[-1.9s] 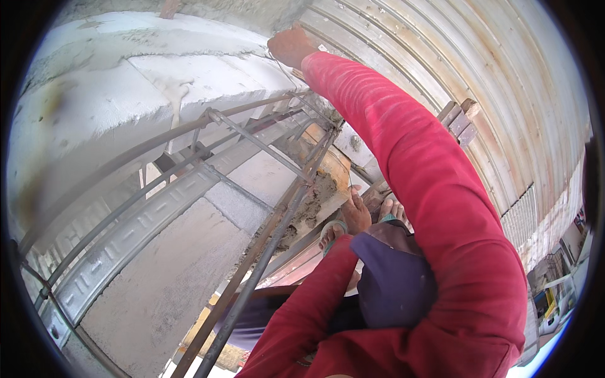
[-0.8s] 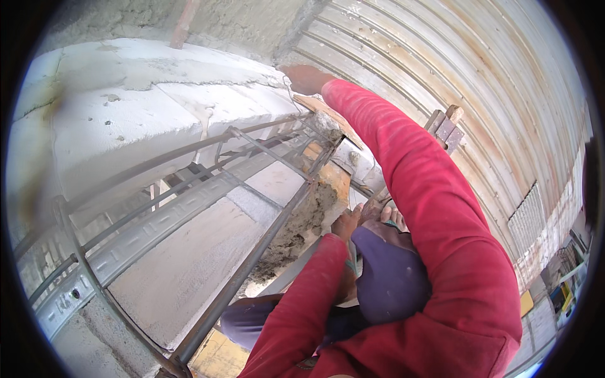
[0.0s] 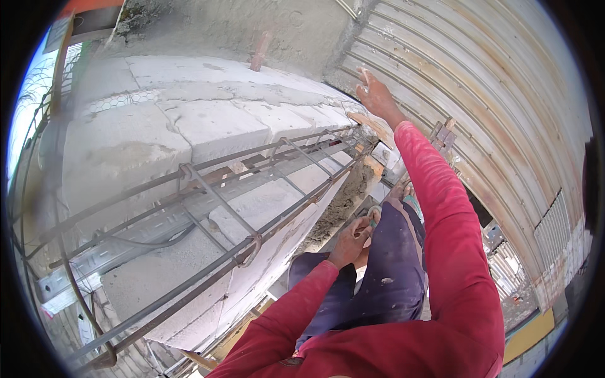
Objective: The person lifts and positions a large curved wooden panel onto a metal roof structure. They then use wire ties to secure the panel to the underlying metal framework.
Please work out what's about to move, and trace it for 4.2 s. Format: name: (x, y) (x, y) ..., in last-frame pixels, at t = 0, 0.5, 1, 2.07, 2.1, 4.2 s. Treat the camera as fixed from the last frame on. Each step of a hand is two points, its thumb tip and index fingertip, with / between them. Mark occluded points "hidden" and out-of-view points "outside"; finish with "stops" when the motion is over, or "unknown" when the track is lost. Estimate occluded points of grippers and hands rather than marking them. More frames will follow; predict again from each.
left hand: (369, 230)/(367, 218) outside (83, 236)/(116, 223) unknown
right hand: (360, 87)/(361, 69) (345, 65)/(342, 38) unknown

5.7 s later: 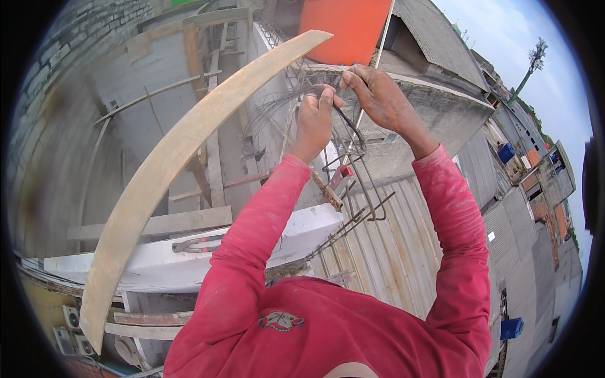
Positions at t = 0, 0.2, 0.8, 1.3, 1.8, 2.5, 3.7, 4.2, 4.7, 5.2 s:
coil of dark tie wire: (310, 106) (283, 129) (308, 126) (322, 125) (325, 56) (315, 128) (309, 139) stops
thin length of tie wire: (338, 89) (334, 53) (461, 49) (514, 61) (502, 133) (474, 185) (463, 144) (464, 137) (410, 128) (392, 216)
left hand: (329, 89)/(332, 97) (302, 103)/(314, 109) (280, 104)/(289, 103) (288, 101)/(292, 100) (315, 24)/(324, 23) (321, 119)/(325, 115) (296, 142)/(299, 143) (288, 136)/(289, 138) (380, 124)/(401, 142) (406, 130)/(413, 141)
right hand: (348, 75)/(350, 81) outside unknown

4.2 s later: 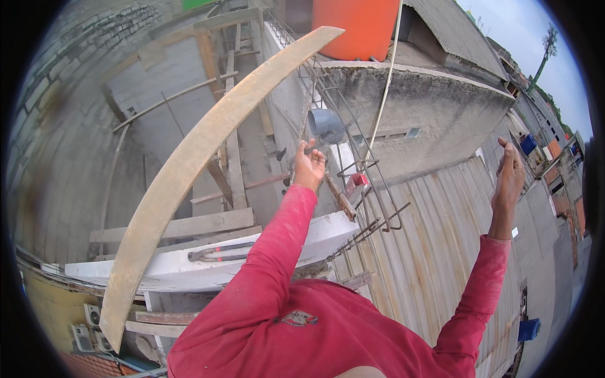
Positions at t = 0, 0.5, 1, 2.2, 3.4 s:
thin length of tie wire: (487, 142) (426, 138) (407, 230) (432, 252) (414, 254)
left hand: (303, 141)/(305, 144) (392, 136)/(416, 153) (423, 137)/(431, 150) (420, 255)/(417, 268) (410, 249)/(412, 253)
right hand: (509, 145)/(500, 142) (445, 149)/(441, 135) (390, 279)/(388, 274) (453, 240)/(444, 242) (417, 257)/(415, 257)

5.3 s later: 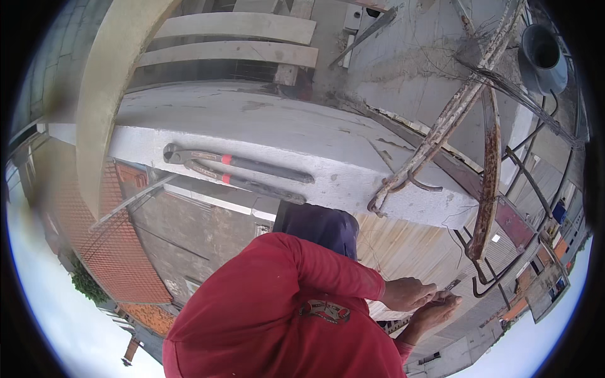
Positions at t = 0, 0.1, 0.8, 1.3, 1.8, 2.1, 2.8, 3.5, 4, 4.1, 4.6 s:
thin length of tie wire: (439, 292) (441, 290) (474, 290) (469, 296) (461, 317) (462, 328) (534, 299) hidden (474, 343) hidden (520, 311)
left hand: (428, 301)/(427, 296) (430, 299)/(429, 294) (458, 301)/(461, 292) (458, 311)/(463, 304) (455, 325)/(449, 321) (543, 316)/(531, 316) unknown
right hand: (462, 301)/(445, 300) (464, 299)/(447, 298) (482, 304)/(482, 284) (477, 306)/(479, 288) (468, 326)/(466, 304) (445, 331)/(448, 314) (473, 333)/(470, 328) (464, 348)/(463, 337) outside/(415, 372) outside/(459, 375) (452, 353)/(458, 354)

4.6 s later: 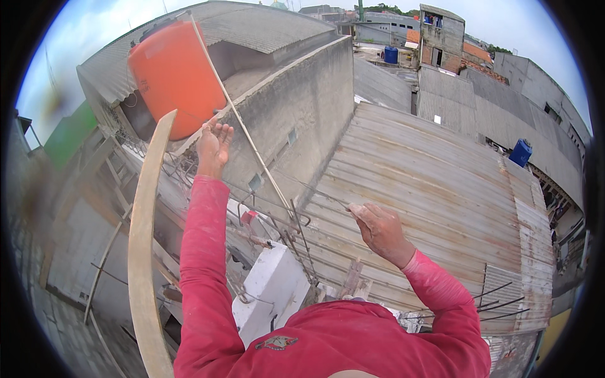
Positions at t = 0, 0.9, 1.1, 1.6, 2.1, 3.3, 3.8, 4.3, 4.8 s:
thin length of tie wire: (295, 180) (333, 147) (282, 204) (316, 191) (444, 207) (335, 297) (329, 299) (325, 292) (314, 277)
left hand: (203, 124)/(214, 118) (222, 74)/(233, 75) (204, 73)/(217, 74) (274, 52)/(281, 59) (390, 221)/(390, 232) (341, 289)/(343, 288) (332, 288)/(334, 286) (325, 290)/(326, 288) (316, 283)/(317, 280)
right hand: (359, 216)/(355, 208) (399, 194)/(397, 197) (347, 269)/(341, 271) (373, 269)/(365, 259) unknown

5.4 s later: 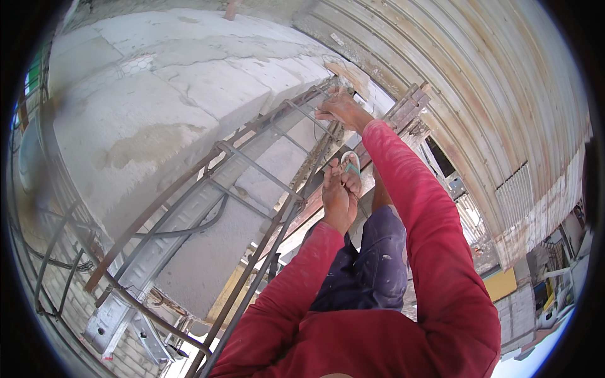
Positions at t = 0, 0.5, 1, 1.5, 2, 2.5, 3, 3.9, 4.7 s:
thin length of tie wire: (328, 142) (328, 141) (325, 133) (327, 135) (321, 128) (318, 125) (321, 129) stops
left hand: (336, 170)/(339, 159) (329, 159)/(337, 159) (335, 154)/(335, 146) (334, 155)/(336, 149) (330, 156)/(335, 151) (329, 158)/(336, 151) (337, 160)/(339, 151) (333, 155)/(340, 152) (334, 151)/(342, 146)
right hand: (321, 104)/(320, 103) (324, 112)/(328, 108) (303, 112)/(316, 114) (304, 111)/(311, 113) (307, 94)/(300, 95) (309, 106)/(292, 106) (306, 106)/(296, 104) (301, 105)/(295, 103) (306, 101)/(299, 96)

